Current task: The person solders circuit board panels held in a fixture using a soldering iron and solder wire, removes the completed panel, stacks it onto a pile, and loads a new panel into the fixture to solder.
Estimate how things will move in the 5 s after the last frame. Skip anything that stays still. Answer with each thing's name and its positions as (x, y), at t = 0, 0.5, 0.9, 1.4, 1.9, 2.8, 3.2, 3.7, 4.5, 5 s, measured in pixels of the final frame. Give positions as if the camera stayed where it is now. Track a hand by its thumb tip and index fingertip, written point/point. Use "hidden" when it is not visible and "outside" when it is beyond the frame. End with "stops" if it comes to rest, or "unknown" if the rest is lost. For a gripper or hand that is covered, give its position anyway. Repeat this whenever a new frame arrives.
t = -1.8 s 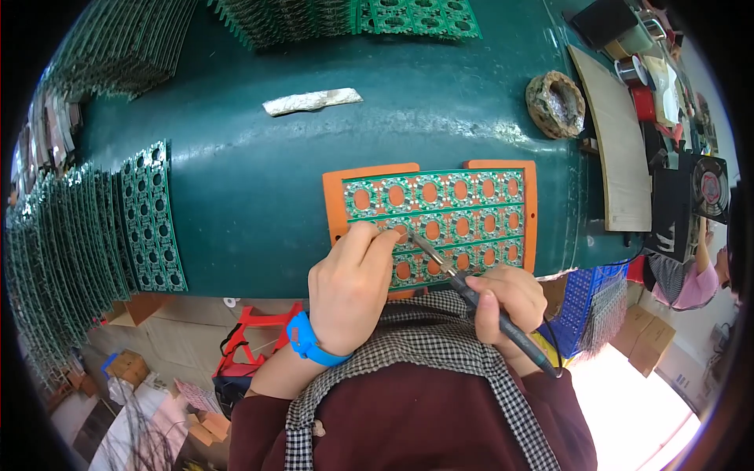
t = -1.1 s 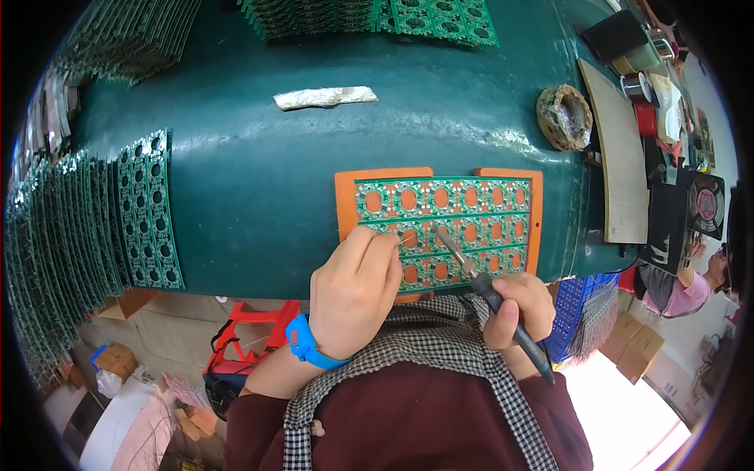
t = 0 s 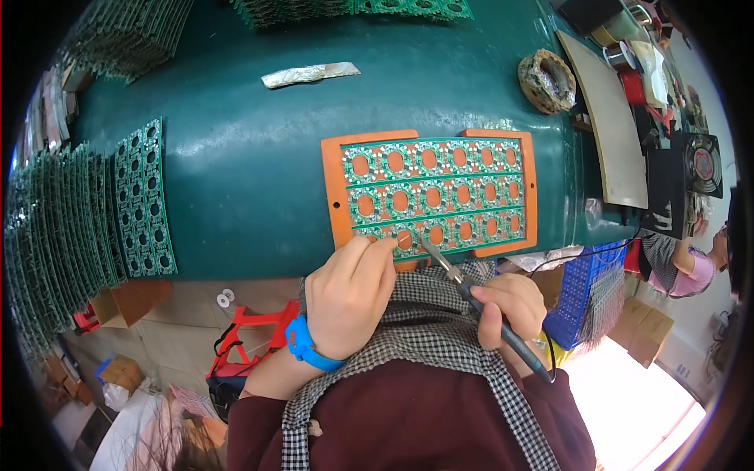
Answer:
soldering iron: (481, 305) (477, 304) (491, 311) (493, 314) (472, 317) (473, 288) (464, 279) (471, 247) (454, 233) (460, 263)
solder wire: (403, 238) (406, 239) (395, 246) (422, 250) (388, 252) (378, 226) (386, 216) (375, 179) (365, 166) (365, 197)
left hand: (382, 257)/(390, 245) (389, 255)/(395, 240) (377, 258)/(383, 249) (402, 267)/(410, 252) (370, 268)/(371, 258) (365, 242)/(364, 232) (371, 230)/(373, 221) (360, 198)/(361, 184) (345, 185)/(353, 170) (348, 216)/(353, 197)
right hand: (481, 299)/(478, 288) (472, 297)/(472, 286) (496, 304)/(492, 295) (497, 305)/(494, 297) (468, 313)/(466, 300) (473, 284)/(472, 270) (457, 273)/(458, 260) (467, 240)/(468, 227) (447, 229)/(447, 211) (457, 254)/(454, 241)

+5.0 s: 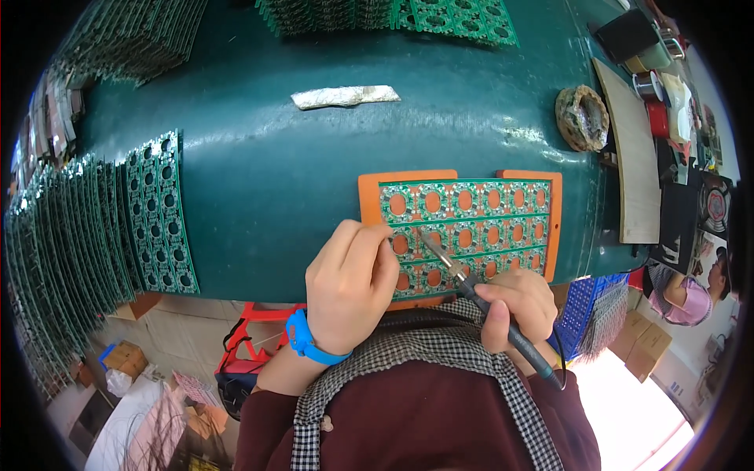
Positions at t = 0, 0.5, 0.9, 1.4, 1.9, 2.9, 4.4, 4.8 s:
soldering iron: (485, 304) (479, 320) (473, 342) (466, 350) (467, 336) (466, 289) (587, 216) (577, 214)
solder wire: (398, 231) (407, 245) (406, 272) (385, 282) (374, 269) (386, 217) hidden hidden
left hand: (380, 247)/(387, 231) (384, 266)/(392, 250) (391, 288)/(397, 277) (371, 293)/(371, 288) (366, 279)/(364, 274) (372, 225)/(370, 220) (392, 253)/(379, 258) (392, 235)/(382, 244)
right hand: (483, 295)/(482, 283) (477, 311)/(475, 303) (471, 332)/(468, 325) (460, 338)/(457, 332) (463, 328)/(461, 320) (455, 277)/(457, 264) (576, 193)/(594, 170) (564, 201)/(573, 183)

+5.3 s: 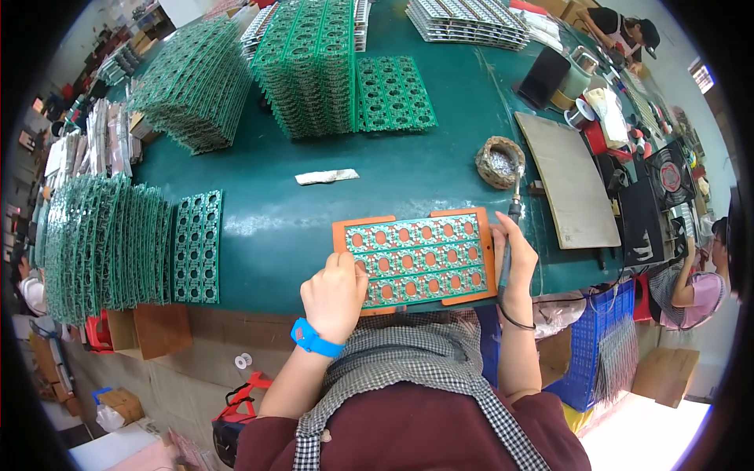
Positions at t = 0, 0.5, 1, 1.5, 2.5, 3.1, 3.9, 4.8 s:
soldering iron: (510, 235) (494, 239) (507, 231) (513, 177) (454, 113) (460, 110) (463, 108) (579, 161)
green circuit board panel: (417, 260) (412, 260) (418, 257) (298, 244) (193, 250) stops
green circuit board panel: (394, 93) (394, 93) (394, 93) (394, 93) (394, 93) (393, 97) (398, 98) (456, 159)
left hand: (357, 268)/(348, 272) (356, 266)/(344, 272) (360, 269)/(354, 271) (267, 296)/(253, 294) (204, 293)/(196, 300) (205, 294)/(198, 301) (206, 295)/(201, 303) (188, 298)/(191, 298)
right hand: (495, 232)/(499, 214) (478, 251)/(481, 230) (491, 240)/(492, 218) (489, 172)/(492, 154) (438, 112)/(441, 100) (441, 111)/(443, 96) (442, 112)/(446, 97) (555, 166)/(561, 140)

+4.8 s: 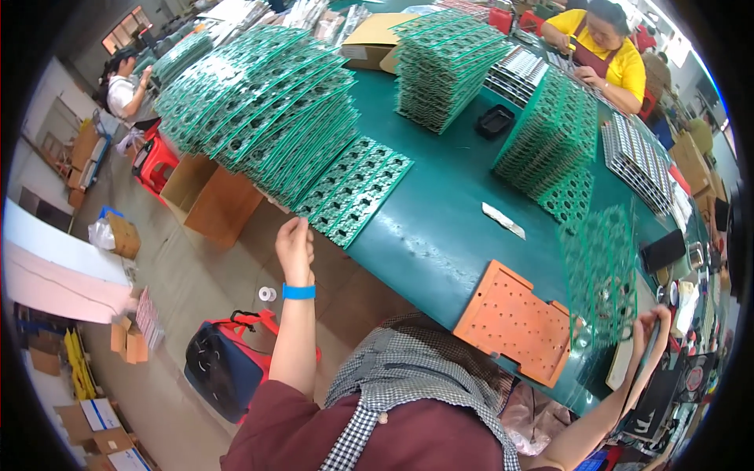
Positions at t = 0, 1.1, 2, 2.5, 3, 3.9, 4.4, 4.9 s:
soldering iron: (655, 330) (633, 340) (583, 370) (573, 365) (612, 413) (588, 359) (582, 355) (612, 464)
green circuit board panel: (598, 278) (560, 301) (540, 321) (523, 327) stops
flat wooden board: (633, 336) (633, 336) (633, 336) (633, 336) (632, 342) (511, 338) (507, 328) (621, 379)
left hand: (307, 216)/(307, 217) (302, 214)/(305, 223) (376, 277)/(380, 276) (456, 347)/(476, 294) (416, 268)/(419, 267) (457, 287)/(454, 256) (462, 273)/(459, 246) (469, 268)/(480, 263)
right hand: (640, 324)/(654, 308) (614, 335)/(624, 327) (560, 383)/(564, 372) (557, 365)/(566, 360) (622, 392)/(619, 406) (572, 357)/(577, 356) (570, 354)/(574, 354) (616, 445)/(623, 450)

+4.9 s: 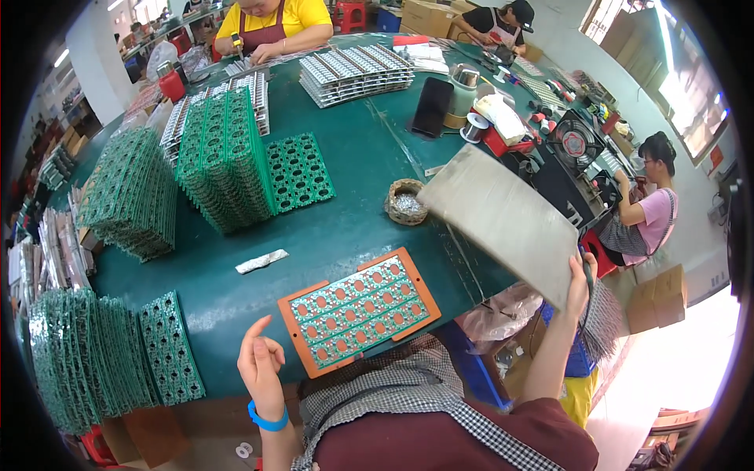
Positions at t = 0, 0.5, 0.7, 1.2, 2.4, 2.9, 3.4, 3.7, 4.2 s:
soldering iron: (586, 268) (533, 245) (529, 261) (446, 325) (472, 299) (458, 266) (456, 283) (452, 283) (450, 286)
flat wooden board: (507, 221) (483, 191) (472, 192) stops
left hand: (260, 336)/(269, 318) (295, 346)/(306, 323) (301, 346)/(313, 318) (370, 354)/(373, 328) (374, 371)/(380, 366) (362, 287)/(364, 273) (383, 294)/(384, 276) stops
right hand: (569, 257)/(579, 251) (517, 230)/(530, 233) (490, 257)/(508, 258) (409, 330)/(439, 331) (440, 324)/(470, 311) (479, 274)/(460, 263) (453, 281)/(453, 276) (448, 283)/(449, 277) (447, 287)/(446, 279)

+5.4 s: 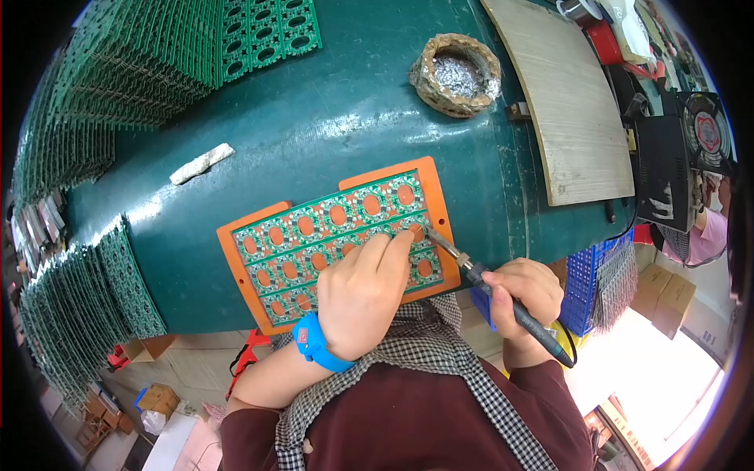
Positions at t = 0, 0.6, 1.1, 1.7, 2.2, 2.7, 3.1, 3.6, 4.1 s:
soldering iron: (492, 290) (508, 321) (502, 321) (493, 328) (499, 320) (488, 299) (499, 280) (497, 266) (488, 263)
solder wire: (418, 232) (423, 262) (426, 264) (411, 278) (404, 269) (405, 250) (390, 223) (393, 210) (394, 210)
left hand: (396, 257)/(408, 235) (401, 279)/(413, 264) (403, 284)/(416, 268) (391, 289)/(396, 282) (383, 283)/(390, 271) (386, 259)/(392, 248) (374, 243)/(375, 233) (376, 231)/(378, 216) (377, 231)/(379, 216)
right hand: (490, 281)/(490, 276) (509, 309)/(504, 303) (500, 310)/(495, 304) (489, 318)/(483, 312) (501, 312)/(495, 306) (488, 288)/(484, 282) (503, 270)/(496, 264) (495, 256)/(489, 250) (487, 251)/(483, 244)

